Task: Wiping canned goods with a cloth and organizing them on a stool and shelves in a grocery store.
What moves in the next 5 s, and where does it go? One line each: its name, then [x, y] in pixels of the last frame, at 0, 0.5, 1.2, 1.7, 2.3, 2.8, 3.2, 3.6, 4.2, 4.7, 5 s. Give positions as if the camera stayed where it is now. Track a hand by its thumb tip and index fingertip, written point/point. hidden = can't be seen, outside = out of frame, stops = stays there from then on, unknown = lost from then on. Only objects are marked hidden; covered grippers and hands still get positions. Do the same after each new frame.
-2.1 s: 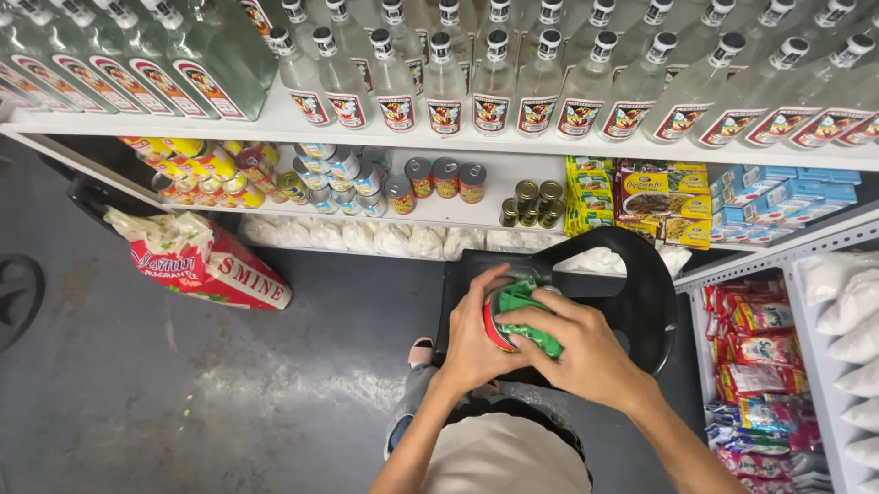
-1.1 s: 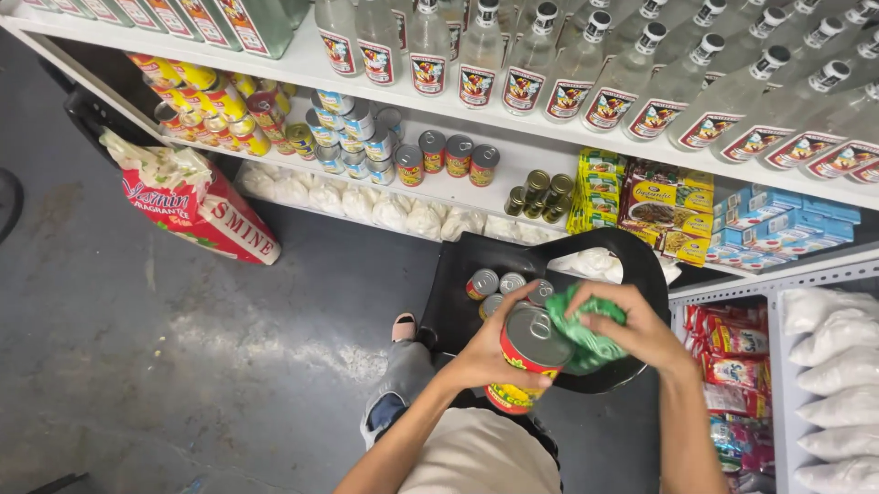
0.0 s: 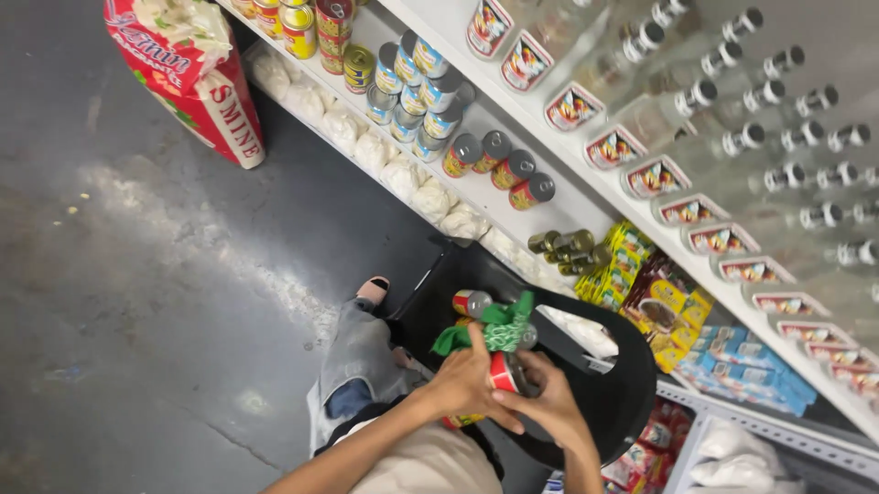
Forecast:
green patterned cloth: [497, 329] [390, 244] [337, 279] [408, 288] [466, 464] [448, 459] [519, 390] [553, 366] [625, 410] [634, 441] [634, 398]
red and yellow can: [497, 379] [484, 223] [478, 173] [491, 175] stops
red and yellow can: [471, 303] [471, 303] [471, 303] [471, 303] [471, 303] [477, 297] [522, 341] [577, 355] [615, 362] [595, 366] [612, 383]
left hand: [516, 426]/[475, 340] [405, 242]/[385, 246] [349, 281]/[331, 278] [403, 309]/[399, 274] [453, 311]/[468, 288] [475, 315]/[484, 283] [526, 366]/[517, 312] [601, 395]/[581, 322] [621, 408]/[625, 338] [592, 411]/[610, 342] [624, 430]/[622, 350]
right hand: [499, 398]/[510, 360] [476, 234]/[508, 207] [471, 180]/[496, 157] [451, 242]/[459, 232] [482, 448]/[470, 436] [463, 443]/[449, 433] [555, 390]/[532, 378] [552, 356]/[530, 341] [602, 405]/[604, 403] [613, 444]/[607, 411] [633, 390]/[629, 359]

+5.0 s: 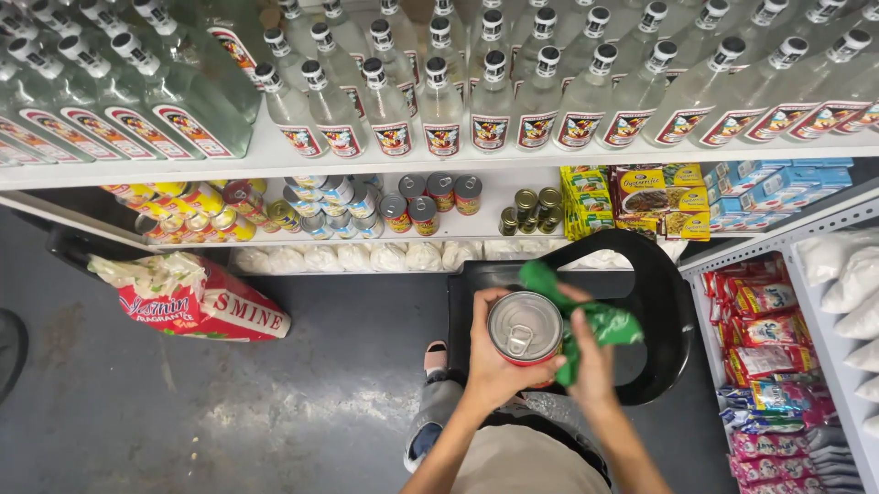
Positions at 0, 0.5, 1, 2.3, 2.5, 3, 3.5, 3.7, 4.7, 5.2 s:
green patterned cloth: [584, 320] [561, 370] [603, 330] [456, 289] [411, 305] [414, 361] [390, 333] [418, 317] [452, 372] [555, 396]
red and yellow can: [525, 329] [526, 326] [528, 341] [465, 340] [493, 318] [415, 296] [414, 279] [435, 250] [450, 217] [450, 217]
left hand: [556, 361]/[512, 298] [562, 354]/[508, 291] [558, 375]/[514, 305] [476, 368]/[442, 310] [422, 336]/[415, 323] [388, 300]/[424, 302] [383, 271]/[406, 283] [404, 286]/[404, 287] [441, 350]/[434, 349] [515, 373]/[495, 363]
right hand: [572, 316]/[561, 290] [561, 328]/[551, 327] [613, 328]/[601, 317] [476, 391]/[497, 337] [469, 349]/[487, 320] [394, 329]/[419, 279] [404, 295]/[398, 239] [432, 265]/[431, 226] [451, 251]/[469, 236] [558, 401]/[560, 388]

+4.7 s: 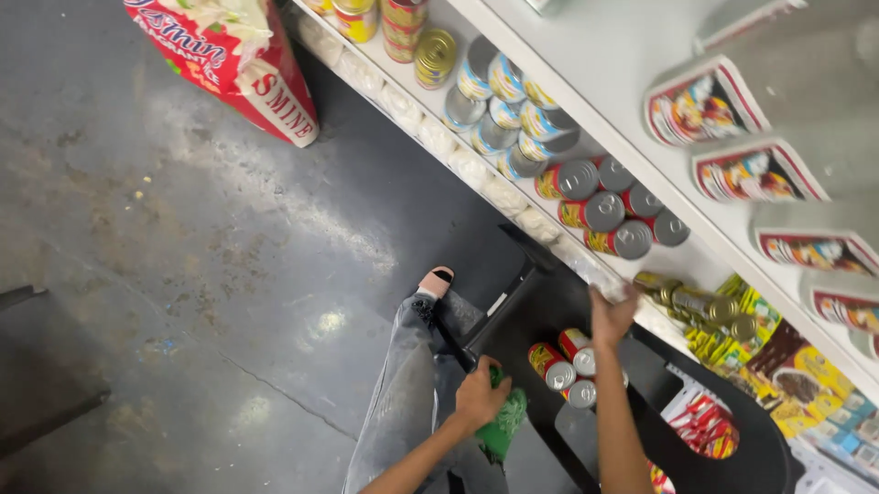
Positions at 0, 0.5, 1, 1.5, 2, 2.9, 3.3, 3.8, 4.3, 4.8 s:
green patterned cloth: [503, 416] [566, 486] outside outside outside outside outside outside outside outside
red and yellow can: [551, 366] [551, 366] [552, 371] [505, 466] outside outside outside outside outside outside
left hand: [506, 382]/[494, 367] [535, 418]/[520, 387] [543, 382]/[559, 358] [513, 481]/[498, 444] outside outside outside outside outside outside
right hand: [593, 284]/[624, 282] outside/[573, 478] outside outside outside outside outside outside outside outside

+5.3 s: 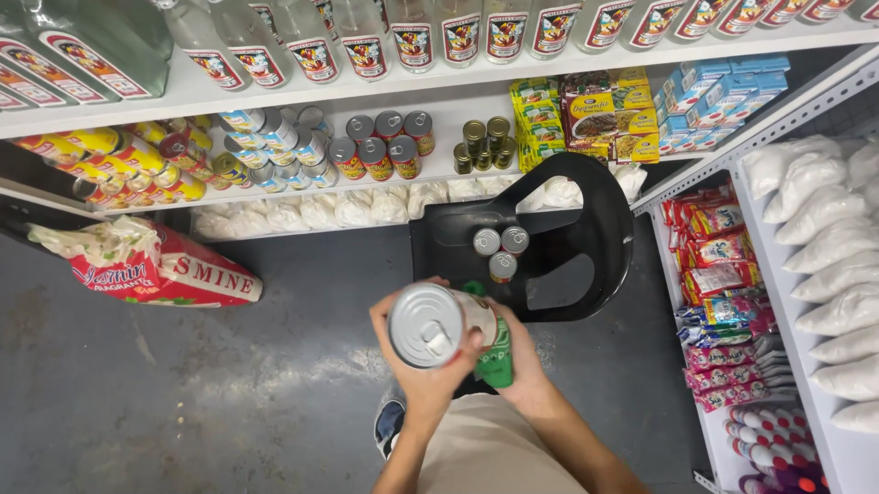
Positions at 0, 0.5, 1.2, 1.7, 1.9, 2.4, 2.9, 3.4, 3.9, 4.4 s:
green patterned cloth: [494, 350] [549, 354] [556, 322] [498, 319] [453, 303] [417, 247] [378, 295] [320, 265] [342, 291] [337, 299]
red and yellow can: [439, 325] [475, 345] [503, 403] [509, 390] [487, 375] [465, 282] [380, 200] [353, 199] [397, 179] [425, 161]
left hand: [483, 336]/[412, 295] [520, 387]/[470, 303] [551, 454]/[504, 332] [535, 443]/[528, 344] [508, 398]/[500, 319] [430, 234]/[421, 220] [364, 213]/[397, 220] [351, 225]/[340, 192] [363, 261]/[345, 229] [337, 328]/[329, 310]
right hand: [495, 305]/[473, 302] [528, 351]/[542, 336] [567, 325]/[544, 298] [559, 304]/[541, 268] [541, 362]/[511, 281] [483, 272]/[496, 229] [395, 211]/[407, 150] [375, 182]/[389, 180] [401, 191]/[409, 160] [423, 175]/[427, 141]

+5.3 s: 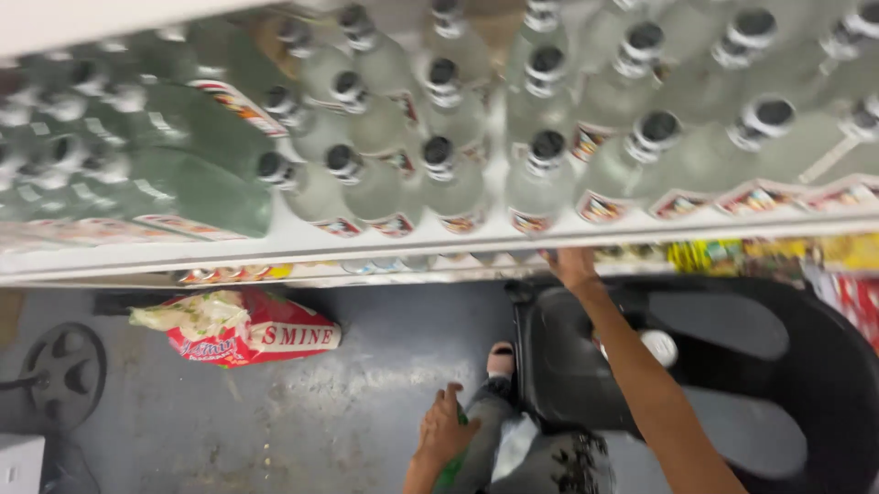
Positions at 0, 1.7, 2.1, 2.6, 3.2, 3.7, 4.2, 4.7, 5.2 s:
green patterned cloth: [452, 460] outside [725, 451] [577, 434] outside outside outside outside outside
red and yellow can: [552, 257] [563, 236] stops
red and yellow can: hidden [666, 465] outside outside outside outside outside outside outside
left hand: [474, 422]/[459, 388] [674, 486]/[647, 435] outside outside outside outside outside outside outside
right hand: [546, 256]/[553, 232] outside [758, 468]/[711, 427] [708, 476]/[691, 458] outside outside outside outside outside

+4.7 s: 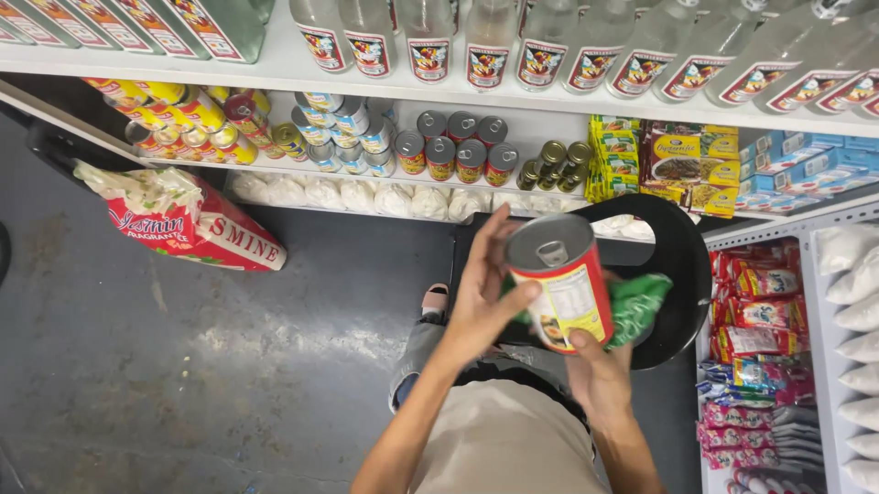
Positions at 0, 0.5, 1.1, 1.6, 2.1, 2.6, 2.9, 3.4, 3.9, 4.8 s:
green patterned cloth: [632, 309] [611, 309] [522, 284] [468, 254] [429, 229] [354, 297] [357, 310] [360, 284] [480, 267] [602, 446]
red and yellow can: [560, 284] [534, 310] [498, 345] [478, 328] [441, 258] [444, 115] [435, 116] [440, 135] stops
left hand: [550, 307]/[517, 214] [546, 337]/[549, 261] [496, 388]/[511, 298] [479, 357]/[495, 305] [420, 235]/[438, 235] [352, 281]/[353, 284] [356, 292]/[356, 297] [368, 269]/[365, 272] [472, 258]/[459, 256] [557, 357]/[532, 341]
right hand: [569, 338]/[597, 278] [603, 308]/[584, 269] [531, 276]/[532, 229] [488, 353]/[434, 273] [459, 277]/[420, 215] [439, 135]/[447, 105] [432, 133]/[438, 89] [440, 147]/[454, 100] [507, 255]/[494, 261] [618, 436]/[617, 431]

